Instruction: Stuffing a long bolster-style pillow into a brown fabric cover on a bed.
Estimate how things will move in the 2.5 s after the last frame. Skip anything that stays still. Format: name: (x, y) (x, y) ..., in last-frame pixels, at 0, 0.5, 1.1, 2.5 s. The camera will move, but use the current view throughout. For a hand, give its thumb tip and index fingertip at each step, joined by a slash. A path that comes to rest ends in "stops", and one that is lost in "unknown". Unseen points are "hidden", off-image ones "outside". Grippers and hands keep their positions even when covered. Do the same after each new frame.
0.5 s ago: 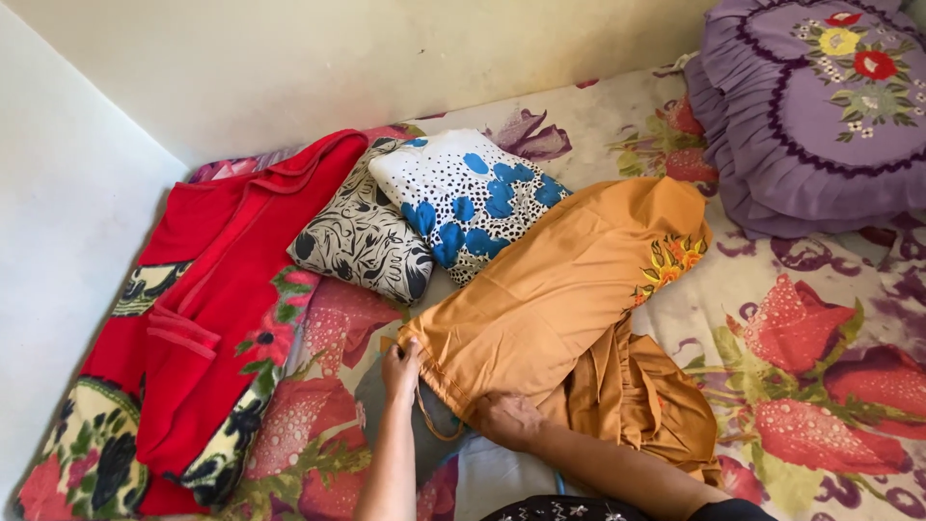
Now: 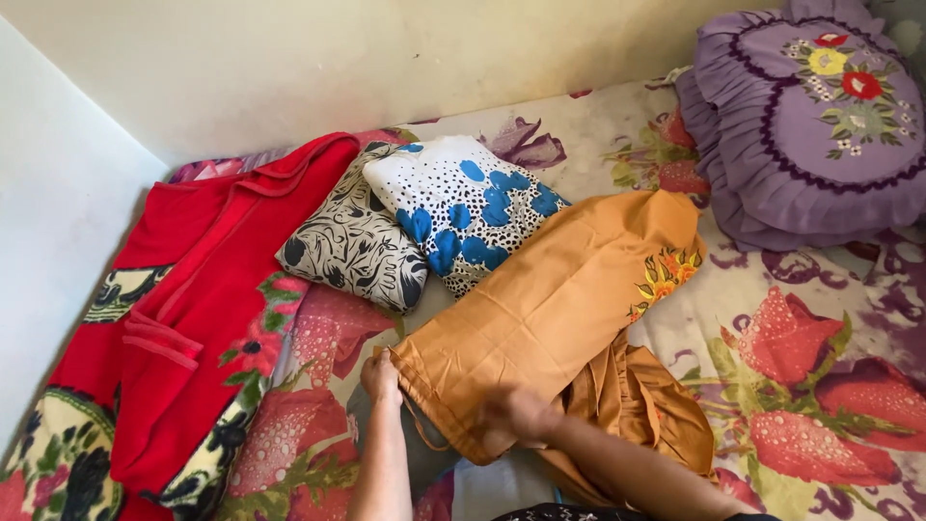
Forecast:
brown embroidered fabric cover: (543, 316) (542, 312) (582, 262) (570, 311)
grey-blue bolster pillow: (409, 441) (411, 446) (372, 334) (385, 381)
left hand: (386, 345)/(390, 355) (408, 347)/(379, 352) (509, 342)/(488, 360) (421, 350)/(413, 359)
right hand: (490, 415)/(487, 406) (507, 361)/(492, 347) (551, 319)/(611, 270) (589, 325)/(591, 317)

